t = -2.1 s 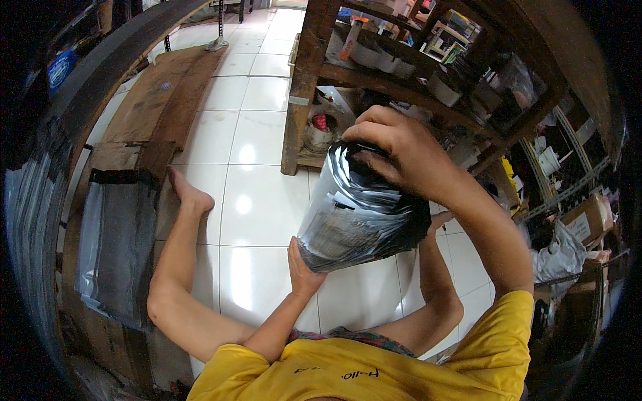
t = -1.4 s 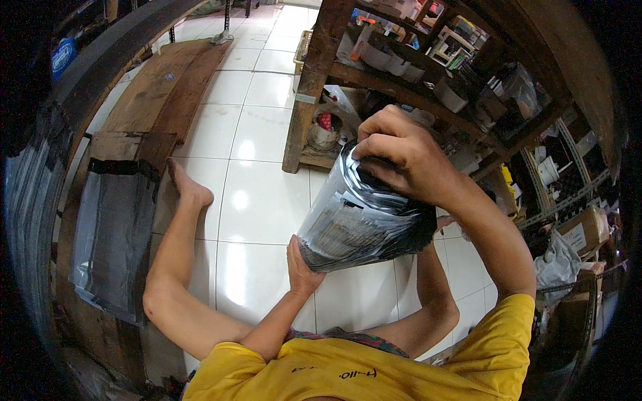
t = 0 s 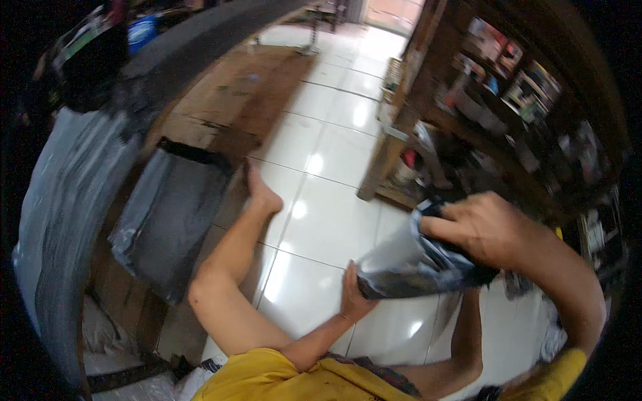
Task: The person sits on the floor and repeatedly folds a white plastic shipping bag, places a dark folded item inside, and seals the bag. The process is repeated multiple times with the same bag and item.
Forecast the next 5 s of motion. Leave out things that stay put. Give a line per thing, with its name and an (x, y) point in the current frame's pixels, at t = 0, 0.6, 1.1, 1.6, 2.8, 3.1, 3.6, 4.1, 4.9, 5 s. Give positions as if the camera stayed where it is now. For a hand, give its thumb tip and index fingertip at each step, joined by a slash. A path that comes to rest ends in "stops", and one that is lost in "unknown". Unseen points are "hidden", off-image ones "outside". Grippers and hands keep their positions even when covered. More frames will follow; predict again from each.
stack of white plastic mailer bags with black flaps: (416, 261) (421, 276) (417, 247) (424, 255) (431, 245) (432, 253) (430, 254) (435, 248) stops
left hand: (382, 293)/(352, 265) (380, 293)/(359, 264) (379, 290)/(354, 260) (384, 290)/(357, 260) (388, 291)/(362, 259) stops
right hand: (450, 235)/(428, 224) (448, 243)/(426, 234) (460, 223)/(453, 193) (449, 220)/(432, 203) (461, 209)/(450, 178) (465, 227)/(465, 199) (455, 224)/(440, 216) (473, 211)/(473, 190) (469, 205)/(470, 188) (470, 206)/(470, 191)

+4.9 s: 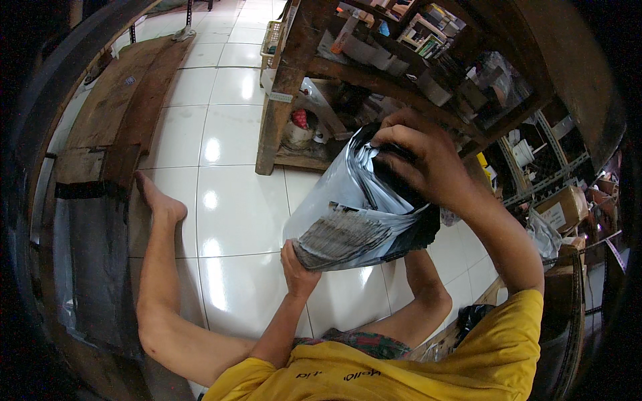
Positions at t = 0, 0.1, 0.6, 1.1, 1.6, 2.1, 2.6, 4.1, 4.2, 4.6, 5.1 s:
right hand: (383, 159)/(379, 141) (384, 160)/(381, 144) (398, 176)/(389, 169) (381, 181)/(356, 168) (371, 164)/(346, 139) (391, 171)/(372, 137) (375, 164)/(343, 156) (391, 180)/(380, 131) (392, 181)/(382, 132) (393, 148)/(389, 122) (397, 159)/(393, 144)

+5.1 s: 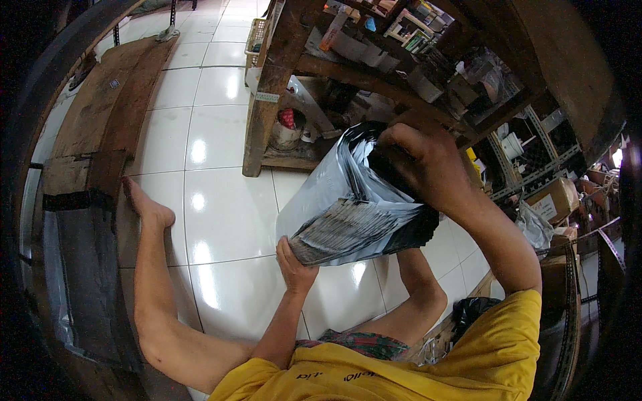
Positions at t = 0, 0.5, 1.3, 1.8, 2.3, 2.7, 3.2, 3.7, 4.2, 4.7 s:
right hand: (391, 158)/(387, 142) (393, 170)/(381, 148) (386, 169)/(363, 157) (371, 155)/(360, 139) (384, 172)/(371, 147) (370, 168)/(362, 155) (372, 178)/(362, 167) (384, 156)/(369, 142) (362, 170)/(354, 158) (391, 115)/(388, 82)

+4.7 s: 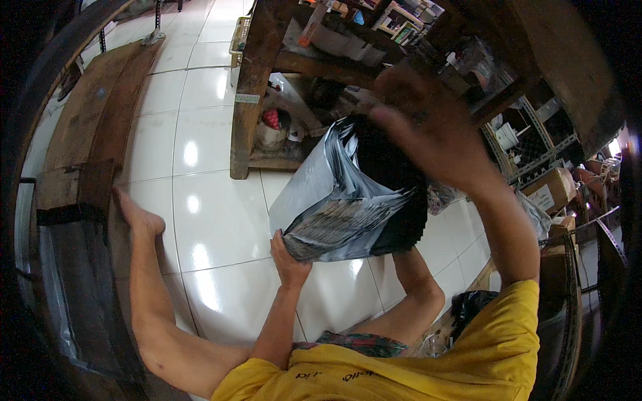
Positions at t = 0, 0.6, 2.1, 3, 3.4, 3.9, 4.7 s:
stack of white plastic mailer bags with black flaps: (345, 195) (346, 205) (332, 198) (307, 184) (299, 192) (329, 187) (300, 181)
left hand: (312, 249)/(277, 230) (314, 249)/(279, 231) (308, 246)/(275, 222) (300, 250)/(284, 226) (309, 256)/(302, 237) (309, 265)/(304, 241) (280, 233)/(270, 219)
right hand: (375, 116)/(371, 79) (319, 121)/(322, 86) (366, 111)/(361, 88) (318, 252)/(323, 221) (298, 274)/(308, 225) (289, 244)/(299, 233) (330, 232)/(332, 217)

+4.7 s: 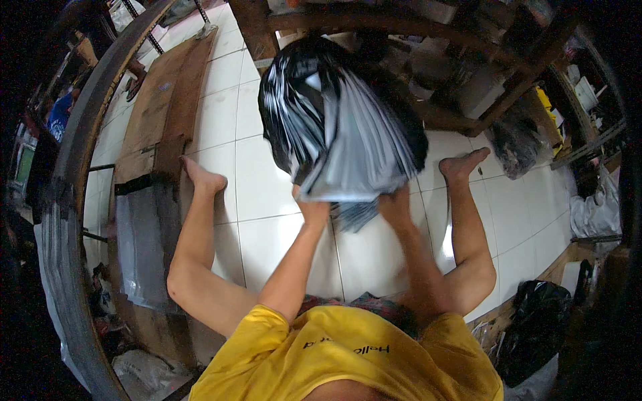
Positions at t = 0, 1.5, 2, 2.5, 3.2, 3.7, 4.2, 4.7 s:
stack of white plastic mailer bags with black flaps: (341, 130) (328, 218) (330, 213) (338, 213) (344, 211) stops
left hand: (323, 182)/(313, 169) (304, 254)/(298, 252) (319, 254)/(322, 252) (309, 262)/(315, 262) (253, 204)/(248, 206) (263, 200)/(260, 204) stops
right hand: (375, 183)/(379, 168) (367, 173)/(366, 169) (363, 165)/(357, 160) (359, 161)/(356, 156) (410, 206)/(417, 204) (401, 209)/(416, 207) (401, 204)/(411, 202) (402, 210)/(412, 207)

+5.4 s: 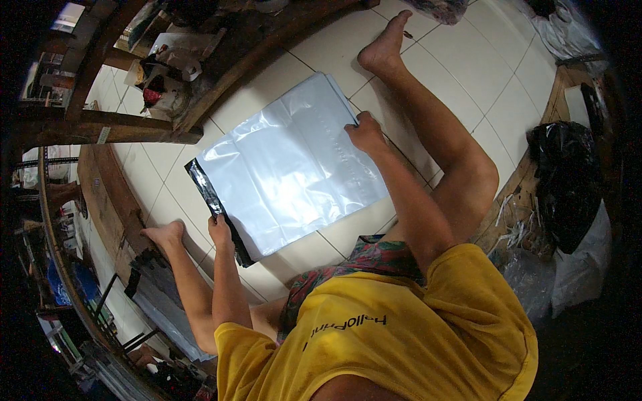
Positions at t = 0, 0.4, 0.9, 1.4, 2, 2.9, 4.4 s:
left hand: (219, 215)/(221, 214) (220, 214)/(222, 215) (220, 211)/(221, 211) (225, 209)/(226, 215) (226, 208)/(223, 212) (231, 214)/(222, 213) (356, 206)/(356, 186)
right hand: (345, 126)/(359, 119) (347, 129)/(357, 127) (352, 129)/(362, 125) (360, 128)/(366, 124) (362, 127)/(368, 122) (357, 121)/(355, 102) (282, 101)/(282, 97)

